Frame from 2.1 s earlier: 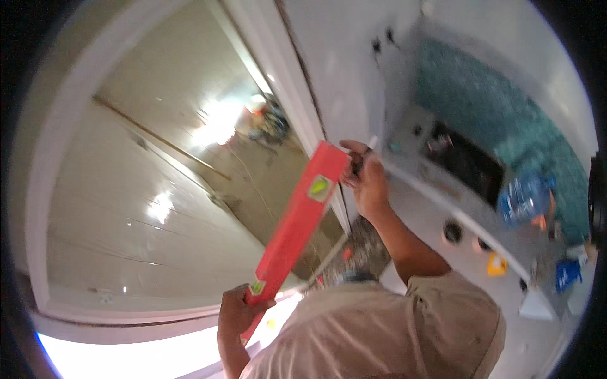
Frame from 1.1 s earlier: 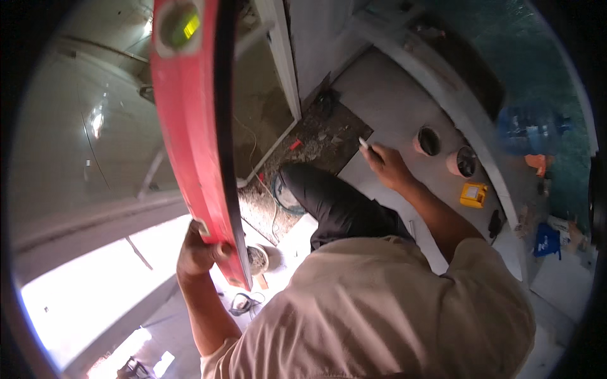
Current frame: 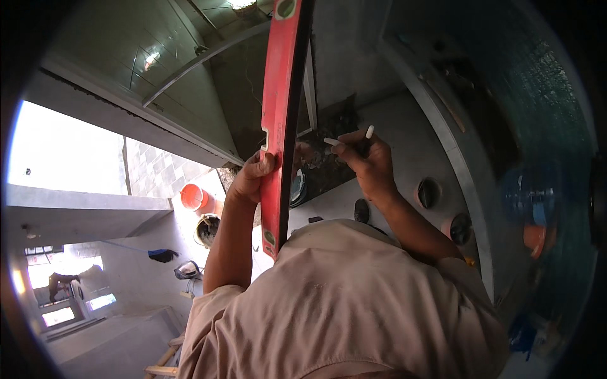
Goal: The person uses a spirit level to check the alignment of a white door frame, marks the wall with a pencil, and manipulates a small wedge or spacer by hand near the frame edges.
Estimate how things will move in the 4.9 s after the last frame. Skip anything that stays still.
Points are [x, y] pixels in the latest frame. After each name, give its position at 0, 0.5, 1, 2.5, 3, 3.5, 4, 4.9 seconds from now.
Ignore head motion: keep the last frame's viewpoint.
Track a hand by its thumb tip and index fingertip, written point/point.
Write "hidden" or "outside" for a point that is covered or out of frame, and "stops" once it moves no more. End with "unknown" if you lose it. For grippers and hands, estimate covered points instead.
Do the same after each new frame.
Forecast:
red spirit level: [282, 118] [385, 93] [371, 84] [369, 10] [488, 100] [483, 164] [479, 181] [484, 162]
black and white marker pen: [361, 142] [403, 134] [415, 134] [373, 98] [419, 104] [295, 169] hidden hidden
left hand: [266, 159]/[301, 149] [347, 121]/[361, 129] [329, 114]/[350, 114] [355, 75]/[348, 74] [425, 104]/[424, 100] [299, 166]/[294, 161] [290, 188]/[293, 183] [335, 200]/[333, 192]
right hand: [339, 146]/[342, 141] [384, 139]/[384, 135] [418, 133]/[417, 129] [352, 128]/[370, 99] [457, 161]/[480, 151] [478, 219]/[492, 208] [492, 222]/[493, 222] [418, 182]/[412, 173]

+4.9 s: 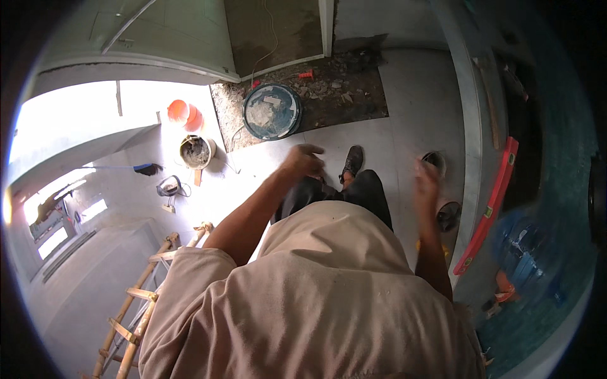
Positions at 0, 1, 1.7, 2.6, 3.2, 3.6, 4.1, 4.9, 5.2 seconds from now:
small plywood shim: hidden hidden hidden hidden [193, 181] [193, 181] [206, 183] [210, 194] [194, 189]
long reddish-brown plywood strip: [197, 177] [197, 177] [197, 177] [197, 177] [197, 177] [197, 177] [200, 177] [202, 192] [202, 192]
left hand: [319, 166]/[321, 154] [298, 120]/[295, 115] [317, 190]/[313, 185] [256, 188]/[253, 186] [198, 160]/[197, 163] [193, 169]/[197, 165] [208, 181]/[205, 185] [213, 196]/[215, 196] [204, 191]/[205, 188]
right hand: [420, 179]/[418, 166] [471, 126]/[476, 125] [443, 160]/[443, 155] [238, 129]/[244, 127] [215, 120]/[206, 119] [214, 119]/[209, 119] [223, 112]/[223, 108] [220, 120]/[215, 115] [211, 155]/[207, 150]

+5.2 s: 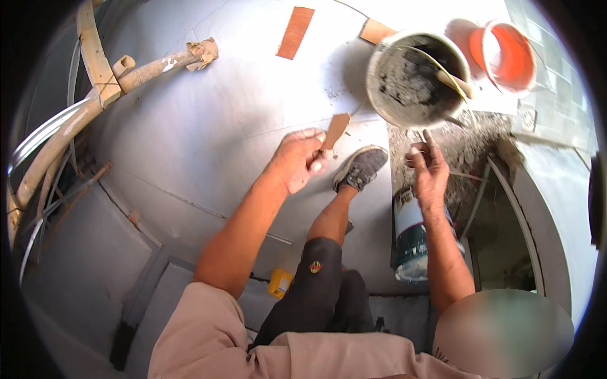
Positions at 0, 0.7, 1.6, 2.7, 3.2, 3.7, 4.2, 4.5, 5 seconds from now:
small plywood shim: [335, 132] outside outside outside outside hidden hidden hidden hidden
left hand: [323, 138]/[333, 141] outside outside outside unknown
right hand: [412, 153]/[425, 131] outside outside outside outside unknown

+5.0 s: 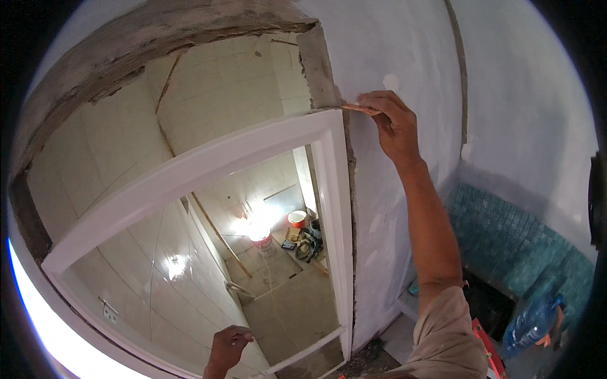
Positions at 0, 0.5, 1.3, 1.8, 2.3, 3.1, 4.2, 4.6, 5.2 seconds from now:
small plywood shim: [361, 109] [361, 110] [366, 112] [289, 336] outside outside outside outside outside
left hand: [251, 337]/[251, 336] [234, 345]/[235, 344] [242, 349]/[243, 349] [280, 341]/[283, 337] outside outside outside outside outside
right hand: [370, 109]/[364, 98] [371, 111]/[363, 100] [379, 119]/[374, 110] [297, 339]/[296, 333] outside outside outside outside outside

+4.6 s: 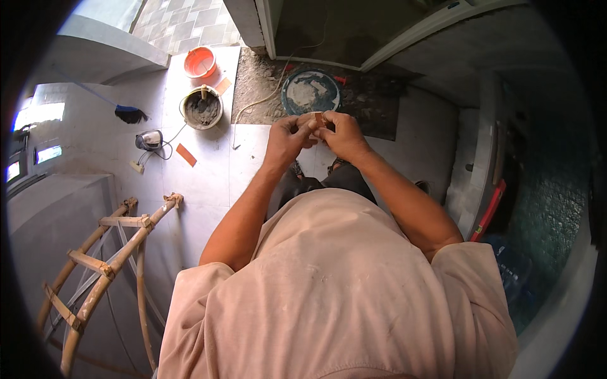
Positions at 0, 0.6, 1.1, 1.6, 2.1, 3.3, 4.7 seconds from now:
small plywood shim: [318, 120] [319, 123] [310, 99] [287, 127] [300, 135] [308, 137] [397, 144]
left hand: [312, 120]/[313, 122] [316, 121]/[317, 119] [308, 100]/[300, 111] [294, 121]/[299, 133] [293, 130]/[309, 143] [293, 124]/[301, 148] [191, 171]/[175, 169]
right hand: [316, 130]/[321, 124] [315, 131]/[315, 125] [312, 109]/[318, 108] [294, 140]/[298, 145] [309, 145]/[306, 150] [315, 133]/[303, 145] [397, 149]/[401, 132]

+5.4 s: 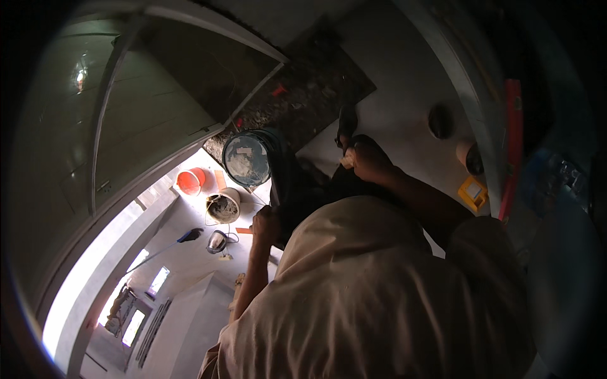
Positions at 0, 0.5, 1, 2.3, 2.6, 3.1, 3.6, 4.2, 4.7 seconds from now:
small plywood shim: [347, 161] [329, 100] [318, 66] [299, 68] [304, 69] [300, 68] [296, 66] stops
left hand: [276, 207]/[273, 213] [276, 191]/[277, 198] [306, 86]/[306, 80] [276, 64]/[266, 50] [286, 55]/[270, 42] [284, 50]/[266, 40] [286, 52]/[275, 44] stops
right hand: [357, 159]/[352, 156] [350, 186]/[350, 184] [313, 69]/[320, 67] [300, 70]/[300, 69] [304, 71]/[303, 64] [297, 77]/[291, 71] [298, 64]/[298, 60] [292, 64]/[295, 64] [300, 64]/[303, 61]

